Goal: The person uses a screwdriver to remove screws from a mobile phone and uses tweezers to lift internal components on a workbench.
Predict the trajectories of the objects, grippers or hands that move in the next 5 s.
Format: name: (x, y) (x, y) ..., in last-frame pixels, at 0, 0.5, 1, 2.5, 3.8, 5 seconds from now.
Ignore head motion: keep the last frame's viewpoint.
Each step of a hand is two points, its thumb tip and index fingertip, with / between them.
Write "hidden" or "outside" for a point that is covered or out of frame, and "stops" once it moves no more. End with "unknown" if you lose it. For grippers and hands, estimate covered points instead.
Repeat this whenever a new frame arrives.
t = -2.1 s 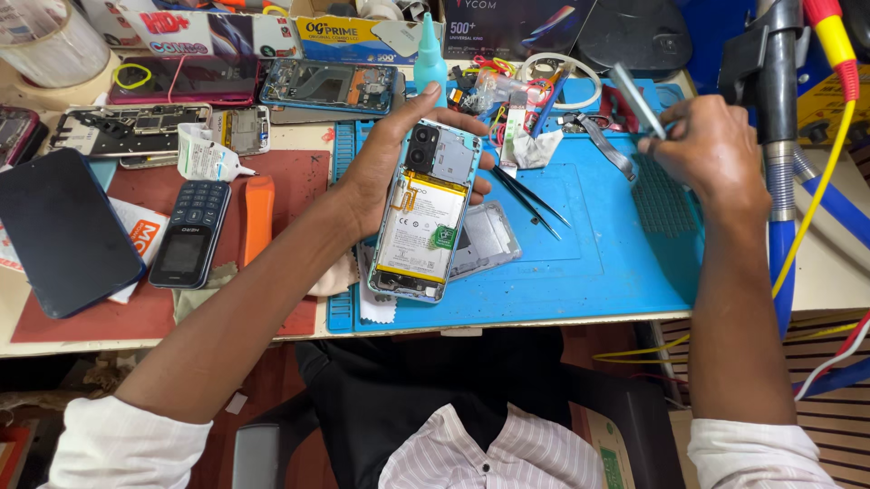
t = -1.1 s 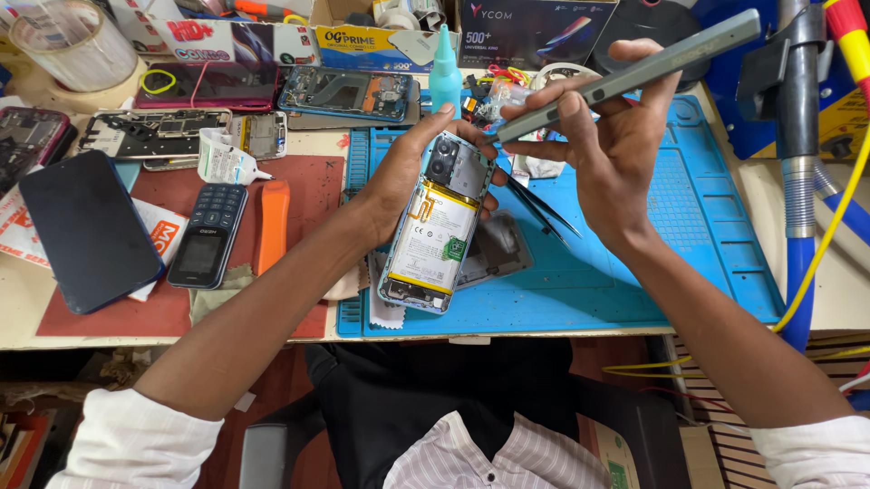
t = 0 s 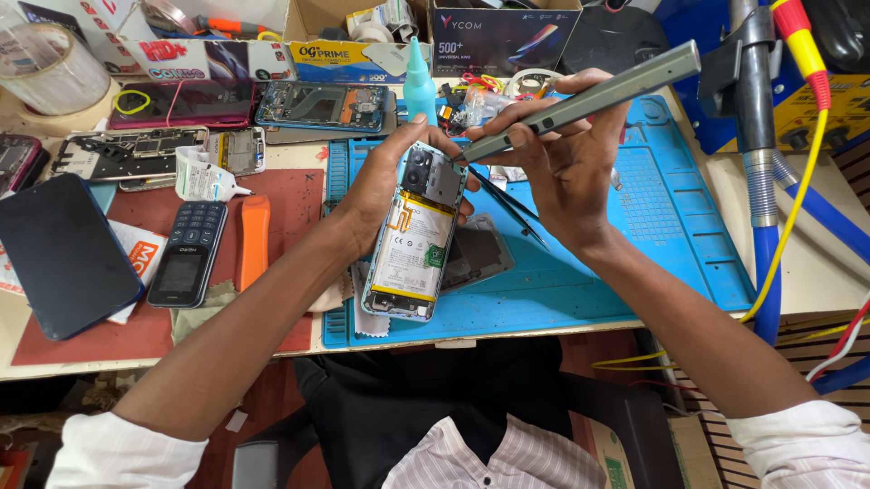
left hand: (418, 114)/(455, 152) (407, 101)/(458, 152) (395, 92)/(457, 148) (392, 92)/(455, 154) (398, 92)/(453, 154) (407, 97)/(456, 152)

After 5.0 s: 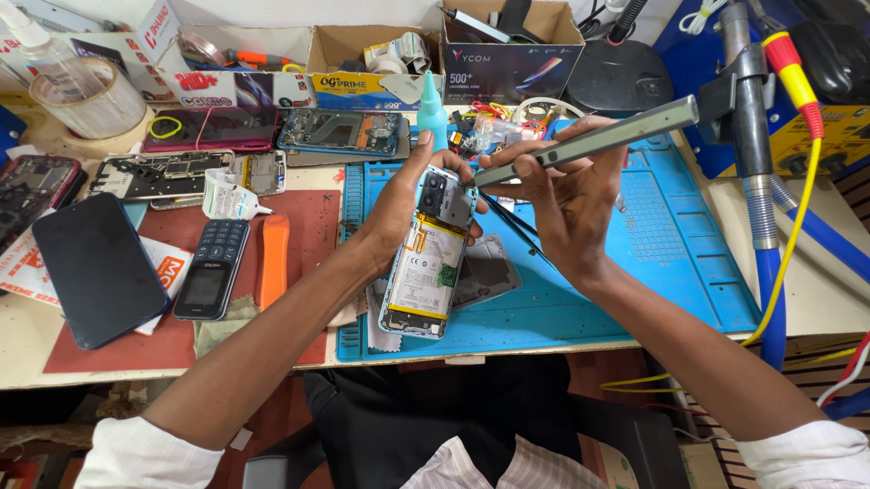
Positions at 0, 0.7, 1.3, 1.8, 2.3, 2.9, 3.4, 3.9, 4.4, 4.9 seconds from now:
gray electric screwdriver: (585, 145) (583, 146) (583, 148) (585, 149) (610, 110) (520, 167) (526, 217) (527, 220) (527, 220) (538, 226)
right hand: (529, 157)/(563, 131) (526, 156)/(561, 131) (526, 159)/(562, 143) (526, 157)/(562, 145) (563, 129)/(588, 108) (524, 194)/(527, 164) (521, 242)/(515, 227) (519, 244)/(514, 234) (499, 233)/(492, 228) (544, 241)/(545, 216)

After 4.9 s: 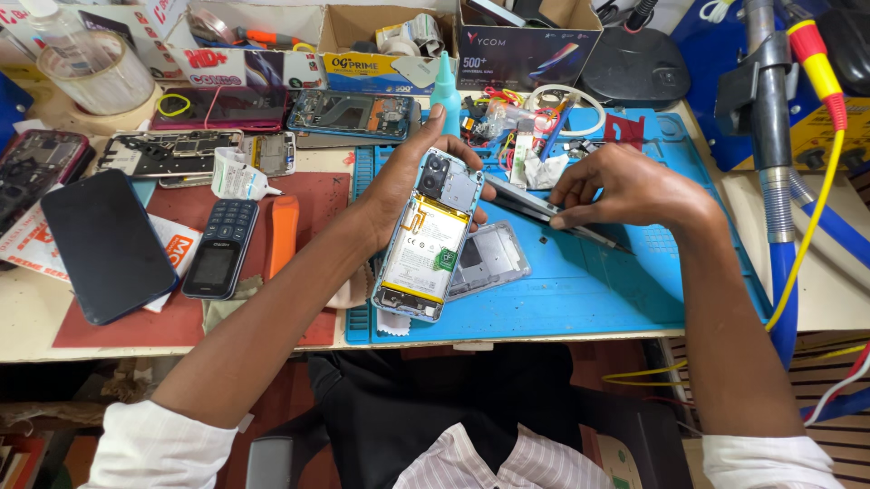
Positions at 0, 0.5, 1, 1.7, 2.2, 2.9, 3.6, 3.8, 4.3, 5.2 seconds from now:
gray electric screwdriver: (552, 213) (553, 171) (608, 84) (591, 136) (594, 137) (590, 142) (593, 140) (594, 139) stops
left hand: (434, 109)/(474, 165) (430, 103)/(476, 165) (431, 105)/(482, 167) (451, 130)/(475, 167) (451, 131)/(478, 168) (452, 129)/(475, 170) (453, 130)/(473, 168) stops
right hand: (557, 228)/(558, 203) (555, 191)/(552, 192) (609, 96)/(593, 71) (549, 144)/(581, 122) (547, 145)/(583, 127) (535, 155)/(572, 140) (539, 152)/(573, 128) (541, 148)/(578, 135) (542, 154)/(579, 139) (547, 149)/(586, 128)

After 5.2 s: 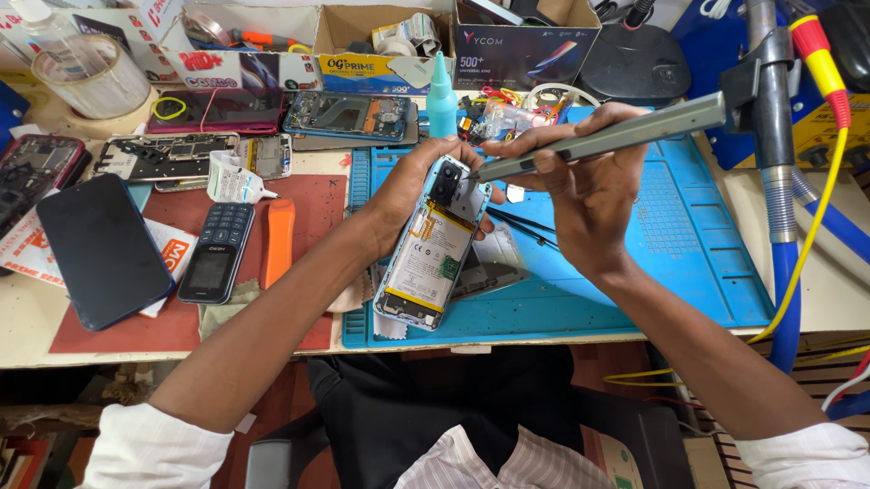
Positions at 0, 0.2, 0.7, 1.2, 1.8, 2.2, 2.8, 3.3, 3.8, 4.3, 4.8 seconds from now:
gray electric screwdriver: (598, 141) (618, 120) (529, 189) (530, 213) stops
black tweezers: (525, 227) (525, 227) (525, 227) (520, 215) (530, 153) (520, 175) (519, 178) (517, 183) (522, 188) (525, 189) (544, 184)
right hand: (544, 149)/(584, 128) (577, 131)/(604, 100) (532, 208)/(531, 172) (519, 230)/(517, 208) (556, 135)/(557, 128) (519, 189)/(511, 166) (518, 182)/(517, 166) (518, 190)/(515, 172) (499, 199)/(511, 176) (504, 196)/(505, 181) (529, 189)/(525, 174)

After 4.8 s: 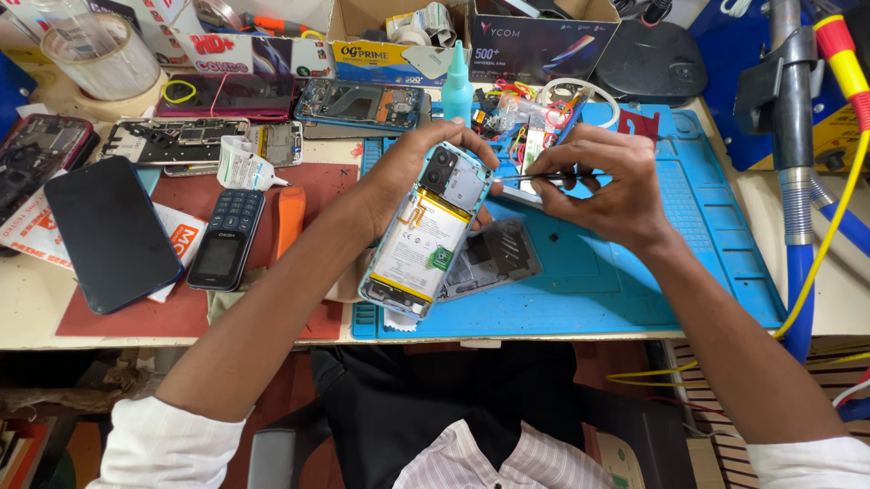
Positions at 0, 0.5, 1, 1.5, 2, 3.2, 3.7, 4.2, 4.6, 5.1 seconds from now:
opened light-blue smartphone with exposed battery: (427, 231) (425, 230) (425, 245) (426, 245) (429, 231) (440, 228) stops
gray electric screwdriver: (541, 202) (541, 202) (541, 202) (541, 202) (541, 202) (585, 100) (590, 131) (599, 146) (601, 152) (602, 156)
black tweezers: (557, 175) (540, 210) (540, 210) (541, 207) (573, 164) (565, 187) stops
left hand: (461, 117)/(490, 161) (458, 117)/(488, 162) (478, 133)/(504, 188) (478, 134)/(499, 189) (462, 116)/(494, 167) (459, 112)/(498, 157) stops
right hand: (540, 181)/(537, 166) (551, 220)/(533, 206) (551, 219)/(535, 206) (554, 216)/(539, 207) (563, 172)/(561, 150) (608, 116)/(577, 106) (560, 143)/(593, 126) (554, 158)/(586, 132) (543, 167)/(586, 141) (539, 168)/(580, 141)

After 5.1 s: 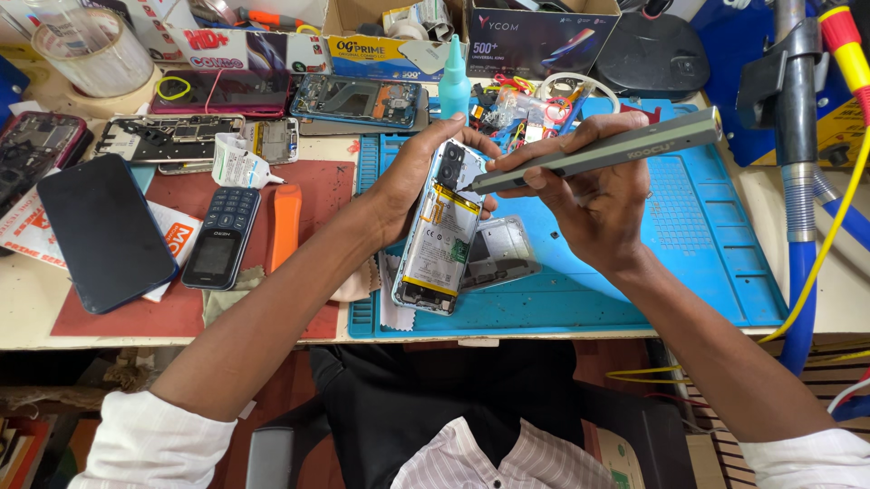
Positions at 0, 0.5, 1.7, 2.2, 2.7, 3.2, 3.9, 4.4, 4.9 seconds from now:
gray electric screwdriver: (595, 155) (594, 156) (594, 163) (616, 144) (548, 175) (537, 233) stops
black tweezers: (560, 185) (560, 185) (560, 185) (560, 185) (564, 178) (566, 173) (589, 127) (544, 196) (547, 208)
right hand: (533, 165)/(575, 138) (536, 165)/(577, 141) (536, 170)/(579, 143) (570, 156)/(602, 126) (540, 200)/(573, 186) (559, 187)/(568, 159) (557, 138)/(534, 123) (509, 202)/(520, 188) (508, 210)/(527, 208)

